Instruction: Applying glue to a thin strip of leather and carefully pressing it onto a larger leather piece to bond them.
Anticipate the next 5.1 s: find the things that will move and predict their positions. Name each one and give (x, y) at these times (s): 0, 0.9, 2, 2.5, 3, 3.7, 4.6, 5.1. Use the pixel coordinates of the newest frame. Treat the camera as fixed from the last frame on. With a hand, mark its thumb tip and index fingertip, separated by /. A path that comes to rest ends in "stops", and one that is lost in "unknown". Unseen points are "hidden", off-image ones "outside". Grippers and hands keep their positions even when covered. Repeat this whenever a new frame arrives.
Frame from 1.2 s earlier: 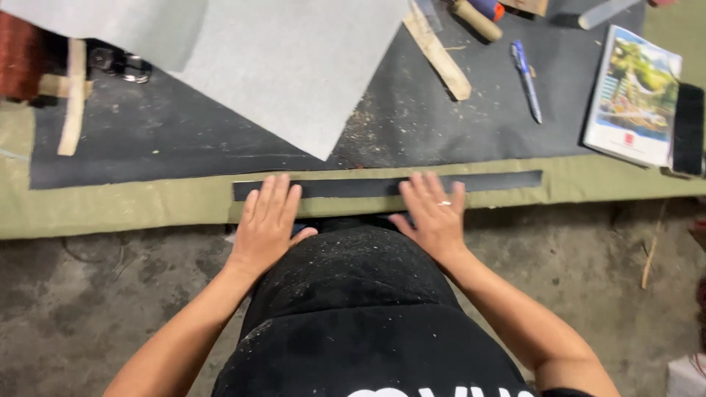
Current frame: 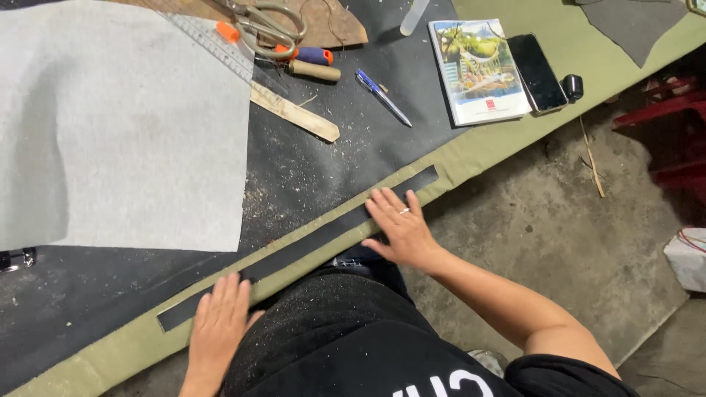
thin black leather strip: (303, 246) (303, 246) (303, 246) (303, 246) (303, 246) (309, 244) (259, 271) (237, 262)
left hand: (267, 313)/(245, 280) (226, 336)/(182, 316) (230, 334)/(183, 315) (230, 328)/(195, 307) (160, 337)/(147, 327) (178, 318)/(164, 309) (135, 344)/(130, 341) (87, 369)/(88, 360)
right hand: (361, 243)/(367, 202) (393, 226)/(412, 176) (395, 222)/(411, 178) (375, 240)/(391, 191) (369, 223)/(371, 201) (356, 228)/(356, 200) (368, 221)/(372, 219) (359, 185)/(358, 187)

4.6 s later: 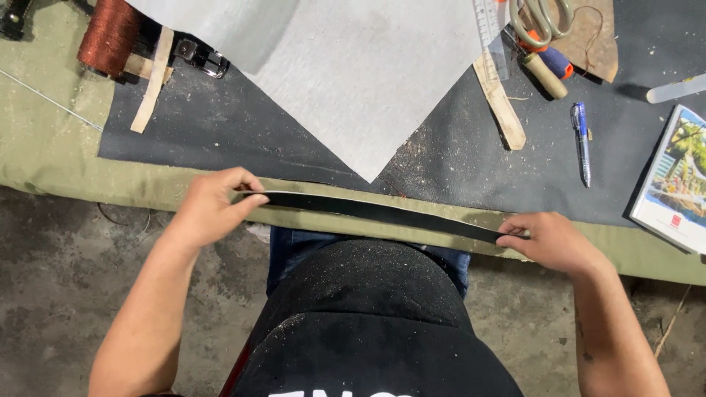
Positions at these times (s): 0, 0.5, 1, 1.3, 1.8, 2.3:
thin black leather strip: (381, 213) (370, 193) (355, 184) (356, 183) (353, 182) (369, 182)
left hand: (264, 199)/(261, 194) (219, 190)/(221, 184) (201, 176)/(197, 170) (202, 170)/(199, 165) (200, 166)/(195, 160) (398, 197)/(406, 182)
right hand: (499, 240)/(500, 241) (517, 205)/(510, 205) (523, 194)/(521, 184) (516, 194)/(519, 180) (496, 200)/(504, 183) (512, 203)/(528, 185)

